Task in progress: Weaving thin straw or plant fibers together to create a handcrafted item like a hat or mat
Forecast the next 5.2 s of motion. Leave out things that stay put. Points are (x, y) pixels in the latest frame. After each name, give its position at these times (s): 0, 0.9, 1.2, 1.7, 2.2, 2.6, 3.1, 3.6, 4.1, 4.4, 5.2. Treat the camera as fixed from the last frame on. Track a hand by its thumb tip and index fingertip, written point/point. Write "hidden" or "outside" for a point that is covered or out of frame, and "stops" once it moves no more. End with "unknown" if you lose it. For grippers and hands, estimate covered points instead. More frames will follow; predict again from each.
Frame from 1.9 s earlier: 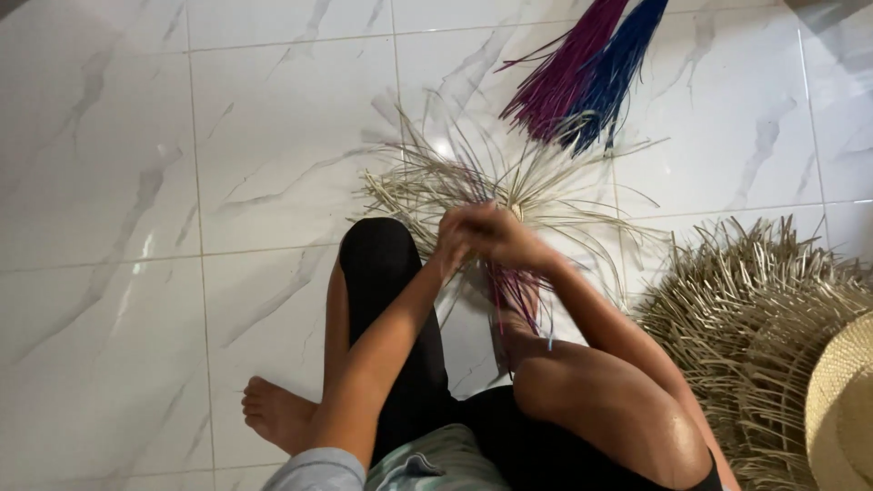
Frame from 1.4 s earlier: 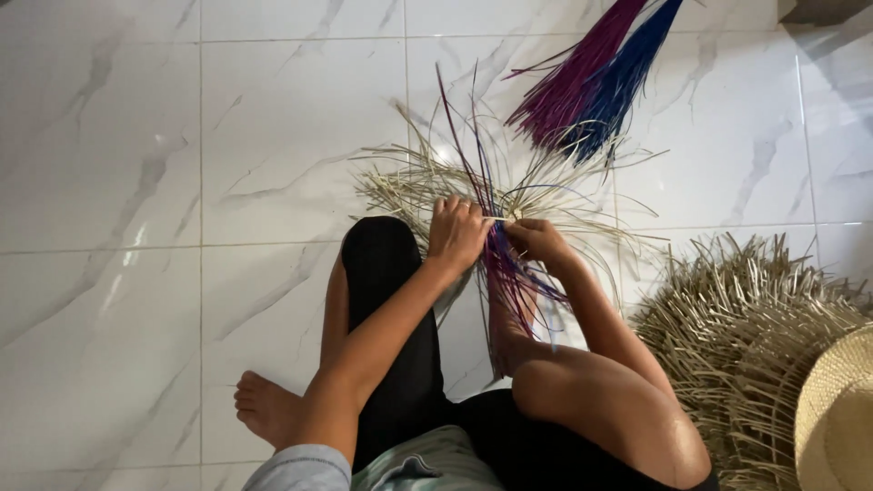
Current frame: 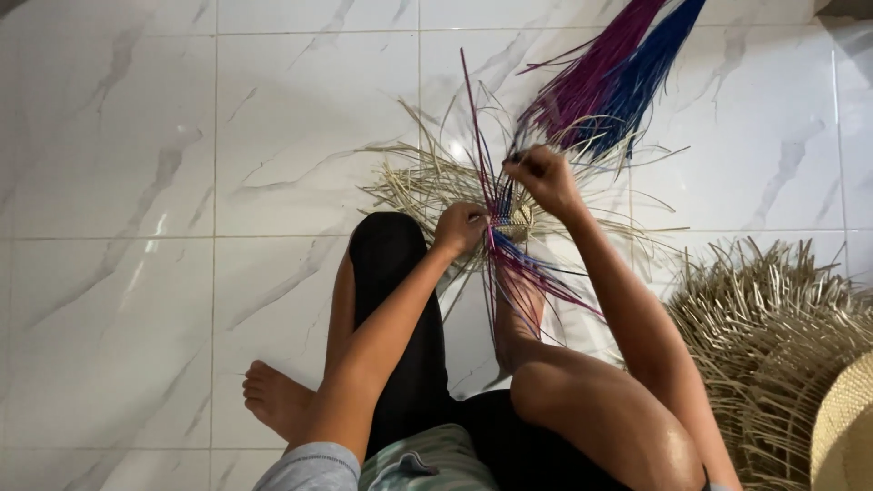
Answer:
left hand: (485, 220)/(487, 216) (493, 219)/(494, 217) (495, 218)/(494, 217) (494, 219)/(497, 217) (498, 218)/(497, 215) (504, 220)/(503, 216) (504, 218)/(502, 216) (510, 232)/(502, 222) (511, 229)/(500, 225) (510, 231)/(499, 226) (505, 221)/(502, 219)
right hand: (497, 180)/(515, 181) (504, 227)/(503, 226) (503, 204)/(508, 204) (499, 225)/(507, 224) (497, 215)/(513, 211) (511, 214)/(513, 208) (509, 226)/(515, 222) (505, 206)/(516, 203) (500, 202)/(511, 200) (500, 201)/(508, 198) (505, 216)/(519, 213)

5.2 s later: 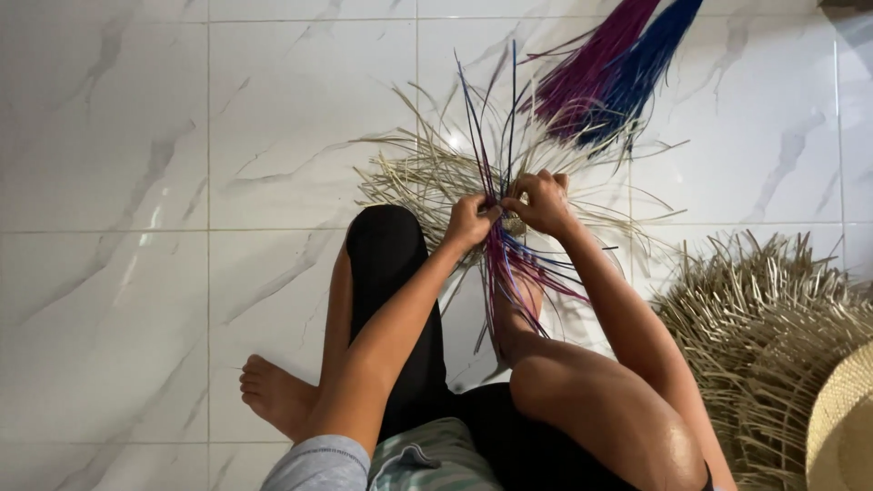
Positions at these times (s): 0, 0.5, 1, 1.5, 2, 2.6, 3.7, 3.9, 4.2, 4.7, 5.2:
left hand: (502, 212)/(499, 210) (507, 215)/(502, 213) (510, 220)/(501, 212) (505, 214)/(499, 211) (502, 213)/(497, 216) (511, 218)/(504, 218) (512, 210)/(505, 216) (509, 212)/(503, 219) (513, 215)/(504, 220) (511, 209)/(500, 218) (492, 222)/(479, 211)
right hand: (502, 206)/(517, 203) (508, 201)/(514, 200) (499, 194)/(515, 189) (504, 197)/(515, 186) (511, 225)/(514, 225) (518, 208)/(519, 211) (518, 203)/(525, 202) (516, 231)/(520, 229) (522, 217)/(523, 215) (515, 215)/(520, 210) (521, 200)/(524, 203)

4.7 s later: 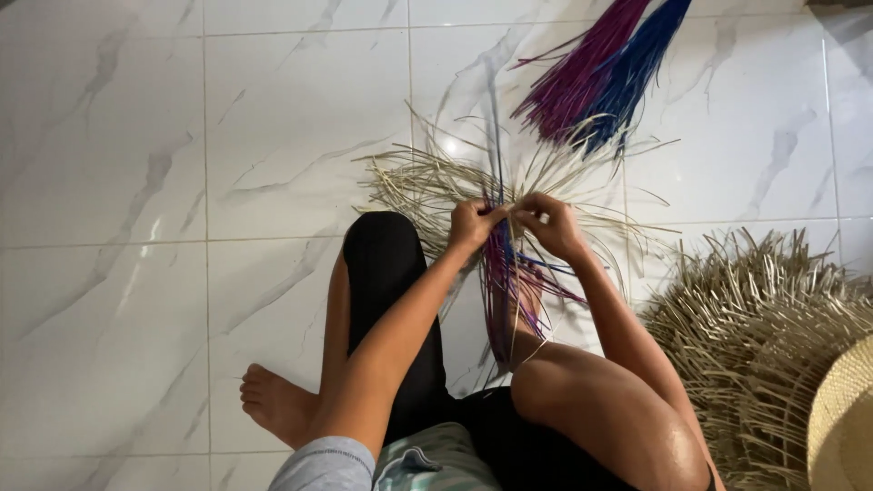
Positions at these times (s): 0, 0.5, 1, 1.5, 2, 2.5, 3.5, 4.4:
left hand: (507, 212)/(495, 221) (488, 225)/(475, 215) (490, 179)/(481, 170) (501, 207)/(496, 207) (488, 218)/(482, 213) (485, 224)/(482, 223) (482, 212)/(482, 214) (482, 213)/(481, 210)
right hand: (510, 218)/(515, 213) (515, 202)/(519, 206) (511, 221)/(512, 231) (512, 224)/(512, 233) (506, 222)/(508, 232) (504, 223)/(507, 233) (505, 221)/(505, 233) (482, 211)/(483, 203)

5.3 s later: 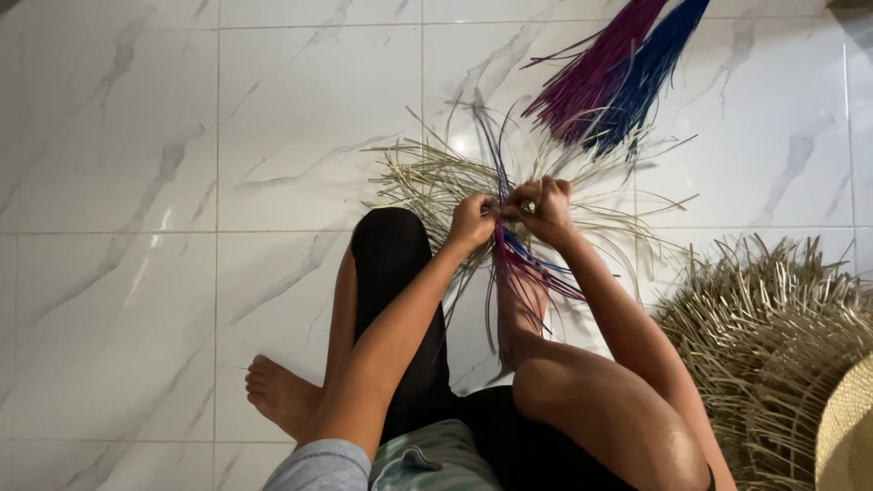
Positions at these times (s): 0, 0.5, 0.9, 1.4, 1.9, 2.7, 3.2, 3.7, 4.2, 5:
left hand: (501, 211)/(499, 209) (506, 215)/(505, 210) (514, 218)/(511, 214) (514, 216)/(509, 215) (514, 215)/(507, 215) (515, 216)/(511, 218) (521, 220)/(511, 221) stops
right hand: (506, 212)/(511, 207) (507, 210)/(519, 207) (516, 213)/(523, 209) (519, 219)/(524, 215) (512, 216)/(522, 215) (519, 214)/(528, 211) (523, 214)/(531, 210) (527, 210)/(535, 208) (529, 214)/(539, 214) (540, 248)/(536, 252)

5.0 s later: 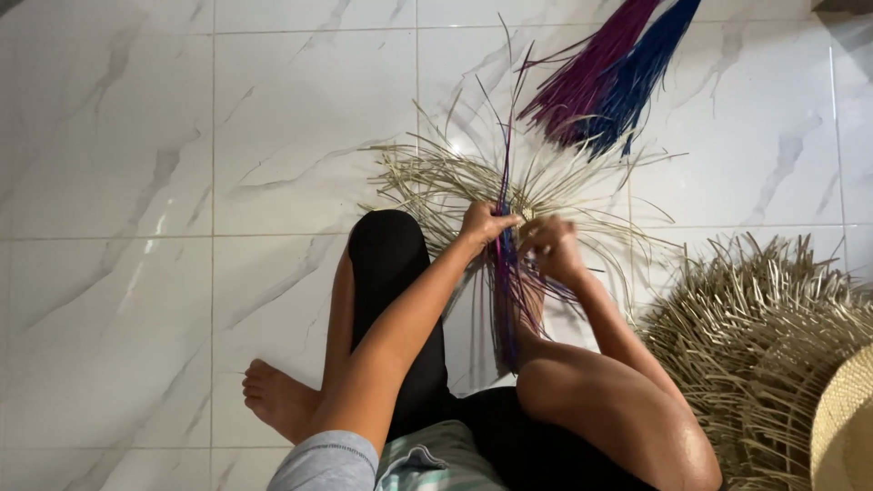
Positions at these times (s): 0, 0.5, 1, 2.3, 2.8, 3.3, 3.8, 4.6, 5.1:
left hand: (513, 218)/(504, 221) (512, 218)/(502, 217) (510, 211)/(497, 217) (500, 234)/(495, 228) (488, 218)/(483, 215) (484, 219)/(483, 215) (485, 212)/(483, 208) (485, 211)/(480, 207) (485, 202)/(480, 200)
right hand: (529, 246)/(526, 249) (564, 231)/(562, 246) (513, 216)/(507, 207) (527, 217)/(523, 231) (518, 220)/(518, 226) (526, 214)/(521, 214) (501, 177)/(515, 180) (487, 207)/(506, 207) (496, 207)/(513, 207)

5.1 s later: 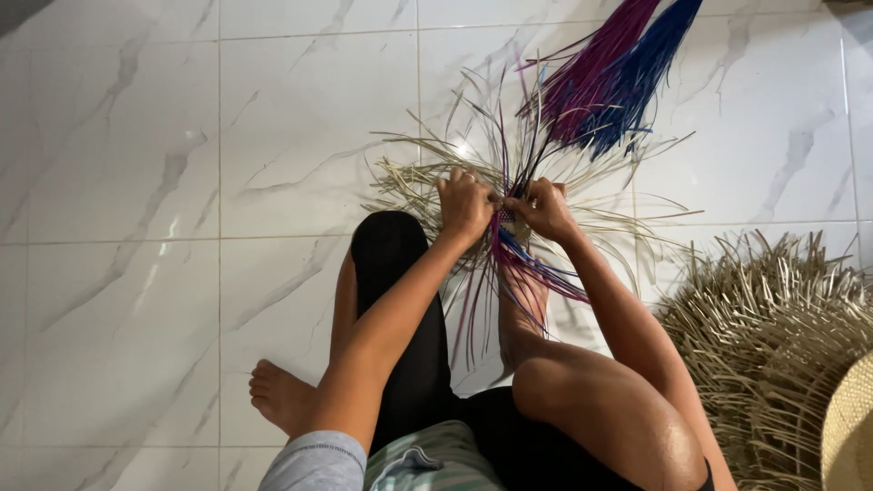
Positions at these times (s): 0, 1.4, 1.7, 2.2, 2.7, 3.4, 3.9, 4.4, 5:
left hand: (494, 202)/(489, 200) (505, 213)/(505, 211) (509, 214)/(506, 213) (511, 217)/(506, 215) (513, 217)/(507, 219) (516, 223)/(507, 224) (517, 222)/(511, 220) (516, 224)/(508, 226) (517, 219)/(510, 212)
right hand: (504, 207)/(522, 208) (512, 209)/(530, 209) (510, 217)/(518, 215) (512, 225)/(522, 222) (517, 228)/(525, 225) (519, 226)/(522, 227) (520, 222)/(525, 218) (522, 223)/(529, 226) (522, 217)/(529, 210)

